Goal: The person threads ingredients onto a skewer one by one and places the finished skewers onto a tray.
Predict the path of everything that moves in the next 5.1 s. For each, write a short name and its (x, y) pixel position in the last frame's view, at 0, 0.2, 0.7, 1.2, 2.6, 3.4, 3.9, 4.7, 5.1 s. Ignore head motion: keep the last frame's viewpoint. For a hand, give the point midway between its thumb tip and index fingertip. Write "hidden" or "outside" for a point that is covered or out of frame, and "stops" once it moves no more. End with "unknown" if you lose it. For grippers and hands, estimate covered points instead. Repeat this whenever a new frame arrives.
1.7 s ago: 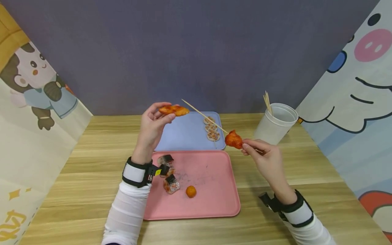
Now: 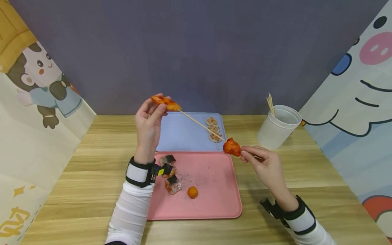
wooden skewer with red chicken chunk: (229, 145) (229, 145) (229, 145) (228, 145) (227, 146) (227, 146) (232, 145) (254, 141) (258, 141)
orange chicken wing: (167, 103) (167, 104) (171, 106) (182, 111) (211, 129) (211, 130) (216, 128) (241, 126) (246, 126)
left hand: (163, 99) (164, 100) (169, 101) (182, 108) (213, 128) (213, 128) (213, 136) (194, 180) (193, 195)
right hand: (243, 152) (243, 152) (243, 152) (242, 153) (241, 155) (241, 155) (246, 153) (268, 150) (272, 149)

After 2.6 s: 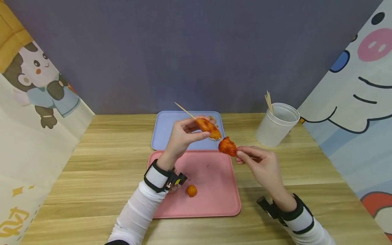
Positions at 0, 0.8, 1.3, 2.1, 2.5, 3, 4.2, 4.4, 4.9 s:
wooden skewer with red chicken chunk: (225, 144) (225, 144) (230, 143) (252, 140) (257, 139) (256, 140) (237, 131) stops
orange chicken wing: (209, 128) (209, 128) (214, 127) (240, 124) (244, 124) (243, 124) (221, 118) (219, 119) (217, 119)
small orange ball: (191, 191) (191, 191) (191, 191) (191, 191) (191, 191) (191, 190) (180, 134) (180, 128) (177, 115)
left hand: (210, 127) (210, 127) (211, 135) (193, 179) (192, 194) (193, 194) (183, 136) (181, 131) (179, 115)
right hand: (239, 153) (239, 153) (244, 151) (266, 148) (270, 147) (269, 147) (251, 136) stops

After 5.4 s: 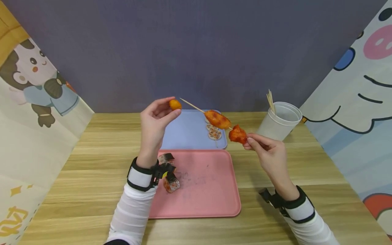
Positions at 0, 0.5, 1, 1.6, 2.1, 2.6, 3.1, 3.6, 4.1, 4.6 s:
wooden skewer with red chicken chunk: (235, 133) (234, 136) (234, 136) (234, 136) (234, 136) (235, 136) (234, 137) (235, 140) (229, 141) (225, 147)
orange chicken wing: (217, 120) (216, 123) (216, 124) (216, 124) (216, 123) (215, 124) (215, 124) (216, 126) (213, 126) (210, 130)
small orange ball: (175, 105) (171, 102) (172, 102) (174, 103) (175, 103) (180, 105) (184, 107) stops
left hand: (177, 105) (170, 98) (170, 100) (172, 101) (173, 101) (178, 104) (183, 107) (185, 112) (183, 109) (185, 108)
right hand: (250, 137) (249, 140) (249, 140) (249, 140) (249, 140) (250, 141) (249, 141) (248, 144) (243, 148) (237, 156)

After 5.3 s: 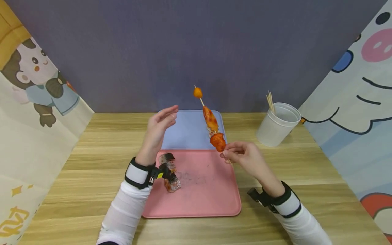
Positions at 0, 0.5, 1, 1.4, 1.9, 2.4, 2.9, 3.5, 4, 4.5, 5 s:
wooden skewer with red chicken chunk: (216, 139) (207, 131) (202, 130) (199, 135) (198, 136) stops
orange chicken wing: (210, 119) (203, 117) (201, 119) (198, 125) stops
small orange ball: (198, 93) (197, 99) (198, 106) (196, 113) stops
left hand: (177, 110) (146, 123) (132, 131) (124, 131) (124, 130) (123, 130) (125, 131) (144, 125) (161, 121) (170, 117) (168, 117)
right hand: (225, 153) (213, 142) (206, 140) (204, 144) (202, 145) (203, 146) (210, 135) (278, 110) stops

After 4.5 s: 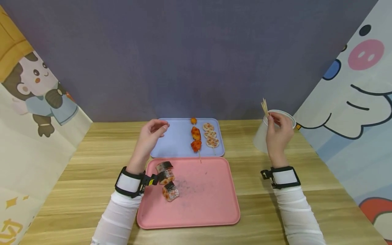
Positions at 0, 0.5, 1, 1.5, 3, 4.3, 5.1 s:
bare wooden skewer: (268, 112) (268, 113) (275, 113) (278, 119) (228, 136) (202, 124) (200, 123)
left hand: (167, 124) (165, 124) (169, 122) (173, 118) (221, 141) (210, 126) (207, 124)
right hand: (274, 113) (275, 115) (282, 111) (291, 115) (247, 131) (230, 143) (233, 148)

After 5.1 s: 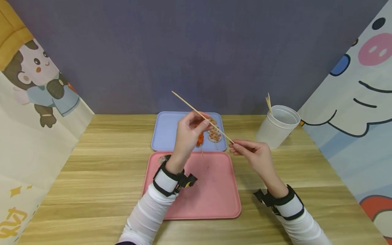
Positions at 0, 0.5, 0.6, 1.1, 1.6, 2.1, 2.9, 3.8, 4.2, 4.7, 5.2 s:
bare wooden skewer: (204, 118) (218, 119) (219, 119) (228, 123) (230, 121) (230, 122) (228, 122) (227, 124) stops
left hand: (211, 119) (190, 136) (186, 141) (170, 156) (169, 160) (167, 161) (169, 162) (169, 160) (171, 159) (169, 157) (168, 163)
right hand: (237, 144) (250, 141) (252, 141) (260, 143) (262, 142) (261, 142) (260, 143) stops

